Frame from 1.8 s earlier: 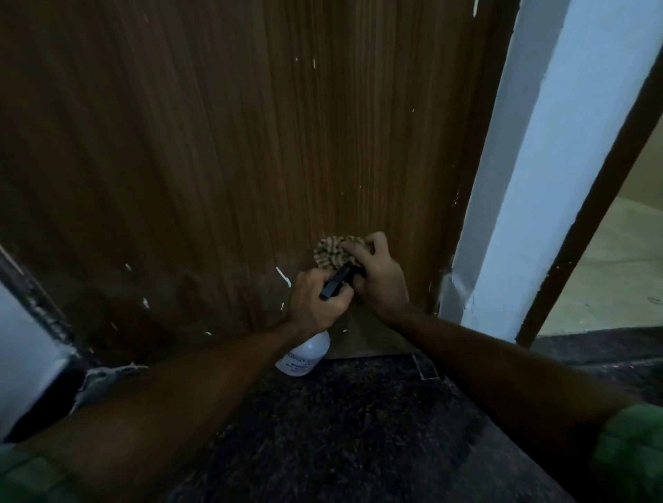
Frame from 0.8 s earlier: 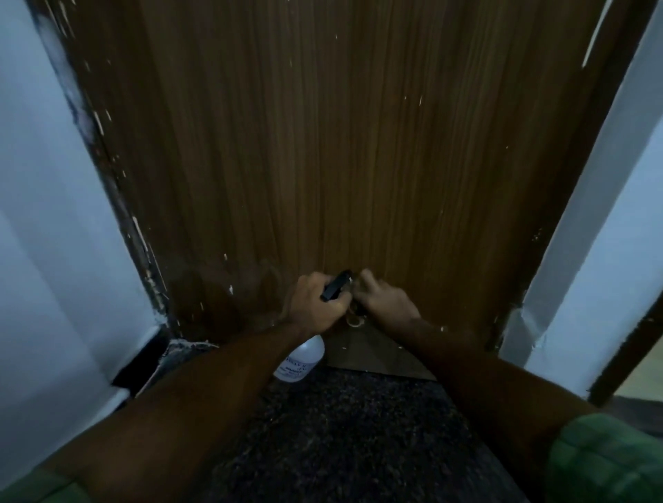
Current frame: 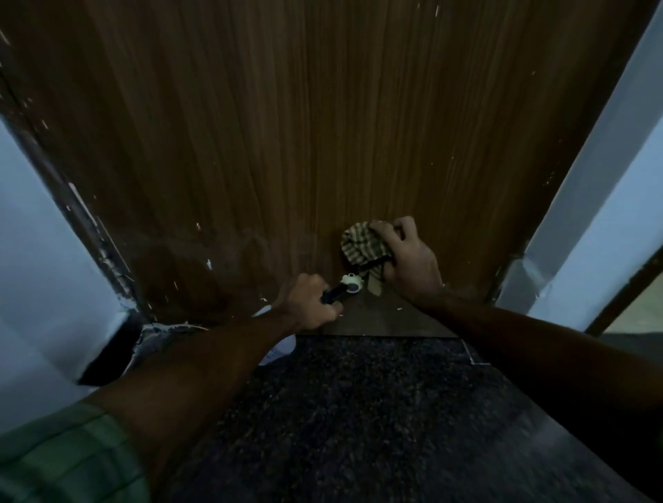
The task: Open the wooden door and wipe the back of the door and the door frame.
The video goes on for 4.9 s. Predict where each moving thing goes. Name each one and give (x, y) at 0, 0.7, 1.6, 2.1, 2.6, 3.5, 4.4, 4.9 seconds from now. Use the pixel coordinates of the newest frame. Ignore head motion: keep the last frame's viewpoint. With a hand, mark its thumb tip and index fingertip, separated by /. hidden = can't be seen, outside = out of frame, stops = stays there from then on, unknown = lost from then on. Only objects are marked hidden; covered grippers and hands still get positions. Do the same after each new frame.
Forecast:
white spray bottle with black nozzle: (284, 340) (285, 331) (262, 334) (227, 338) (225, 342) (172, 329) (135, 339) (117, 339)
checkered cloth: (364, 247) (342, 282) (327, 222) (299, 228) (292, 237) (239, 245) (211, 270) (188, 279)
left hand: (340, 302)/(320, 309) (329, 281)/(311, 293) (307, 278)/(290, 292) (272, 279)/(256, 296) (261, 279)/(245, 295) (210, 264)/(198, 278) (171, 275)/(157, 292) (147, 266)/(138, 288)
right hand: (386, 264)/(376, 226) (359, 288)/(345, 281) (342, 244)/(331, 205) (321, 244)/(307, 216) (308, 238)/(299, 212) (254, 274)/(232, 258) (218, 284)/(214, 279) (200, 292)/(184, 284)

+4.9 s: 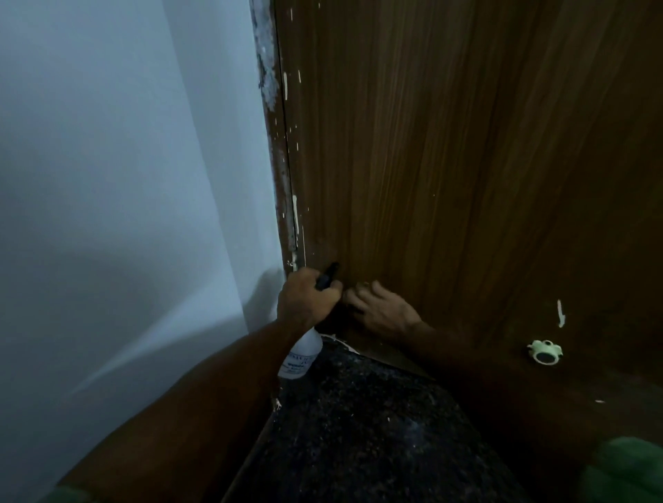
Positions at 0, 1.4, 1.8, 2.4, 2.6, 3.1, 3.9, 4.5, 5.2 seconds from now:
white spray bottle with black nozzle: (305, 344) (291, 341) (295, 353) (295, 383) (296, 400) (297, 383) (344, 373) (369, 382) (388, 371)
checkered cloth: (355, 298) (305, 231) (308, 274) (308, 289) (307, 291) (323, 304) (380, 314) (430, 310) (448, 348)
left hand: (339, 281)/(328, 300) (304, 277)/(305, 297) (311, 287)/(305, 310) (319, 319)/(309, 336) (319, 328)/(311, 347) (316, 319)/(311, 340) (371, 314)/(363, 332) (427, 341)/(406, 349) (436, 320)/(415, 335)
right hand: (366, 314)/(350, 301) (311, 267)/(306, 232) (329, 311)/(320, 294) (317, 308)/(303, 295) (325, 312)/(309, 294) (335, 332)/(328, 321) (394, 339)/(389, 332) (444, 329)/(431, 309) (478, 361)/(466, 350)

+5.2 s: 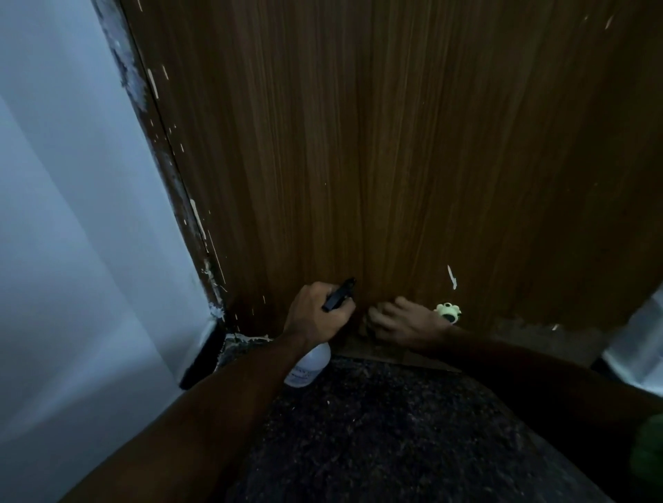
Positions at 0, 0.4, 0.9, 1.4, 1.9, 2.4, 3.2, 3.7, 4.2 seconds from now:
white spray bottle with black nozzle: (311, 358) (318, 364) (356, 368) (391, 364) (403, 360) (400, 369) (446, 381) (482, 384) (509, 380)
checkered cloth: (371, 324) (389, 332) (465, 290) (437, 325) (453, 321) (473, 325) (515, 348) (564, 329) (596, 314)
left hand: (350, 300)/(332, 317) (363, 313)/(346, 325) (408, 329)/(389, 337) (433, 310)/(420, 325) (437, 304)/(427, 320) (443, 322)/(428, 332) (499, 341)/(479, 348) (536, 343)/(513, 351) (568, 338)/(538, 345)
right hand: (397, 329)/(386, 321) (415, 336)/(419, 336) (489, 296)/(465, 282) (451, 334)/(438, 324) (479, 335)/(453, 322) (498, 335)/(477, 324) (538, 360)/(524, 345) (572, 350)/(570, 323) (608, 339)/(617, 312)

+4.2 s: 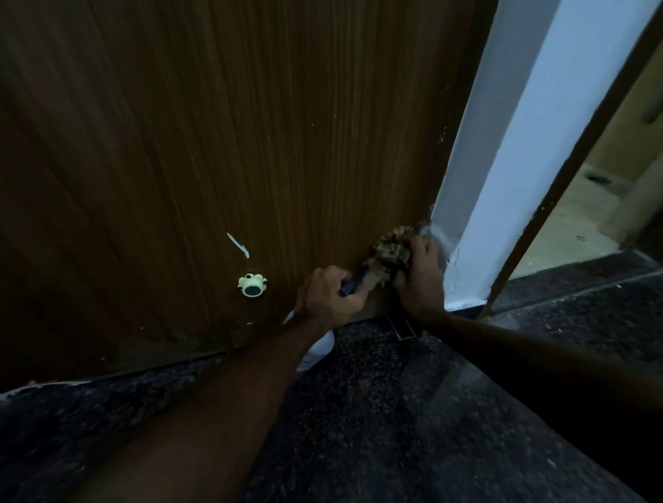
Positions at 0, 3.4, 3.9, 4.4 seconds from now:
white spray bottle with black nozzle: (317, 345) (111, 411) (59, 425) (4, 455)
checkered cloth: (390, 254) hidden hidden (154, 355)
left hand: (364, 286)/(339, 301) (189, 366)/(170, 366) (168, 385)/(154, 359) (112, 384)/(91, 385)

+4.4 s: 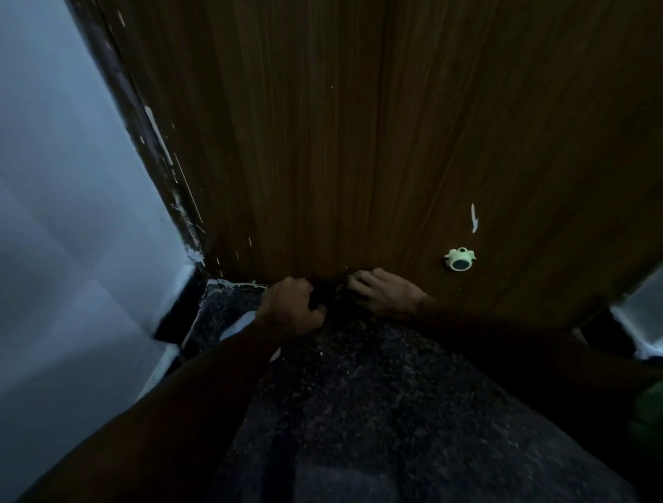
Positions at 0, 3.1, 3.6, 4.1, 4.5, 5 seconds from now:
white spray bottle with black nozzle: (254, 330) (223, 335) (325, 319) (362, 312) (404, 303) outside
checkered cloth: (344, 294) hidden hidden (445, 247) (459, 249) outside
left hand: (325, 306)/(305, 301) (264, 258)/(247, 278) (371, 251)/(359, 266) (417, 248)/(400, 262) (447, 236)/(437, 252) outside

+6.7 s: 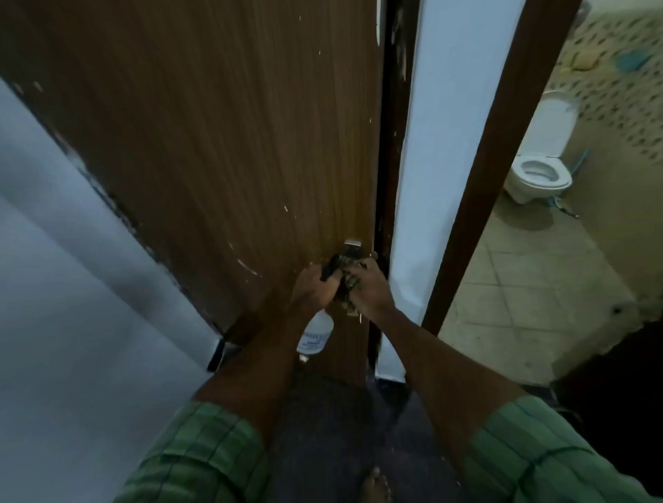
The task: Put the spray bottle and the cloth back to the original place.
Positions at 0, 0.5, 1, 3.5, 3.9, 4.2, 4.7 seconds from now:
white spray bottle with black nozzle: (317, 326) (355, 397) (374, 409) (233, 358) (274, 321) (301, 293) (323, 242)
checkered cloth: (349, 280) (371, 317) (325, 340) hidden hidden (285, 311) (292, 264)
brown wooden door: (243, 156) (245, 213) (199, 240) (40, 340) (89, 327) (125, 327) (174, 250)
left hand: (338, 268)/(338, 277) (344, 333)/(343, 334) (334, 358)/(342, 365) (178, 379)/(186, 372) (232, 337)/(234, 351) (265, 306)/(268, 326) (303, 255)/(313, 249)
right hand: (351, 284)/(341, 271) (385, 317)/(374, 303) (322, 345)/(314, 349) unknown

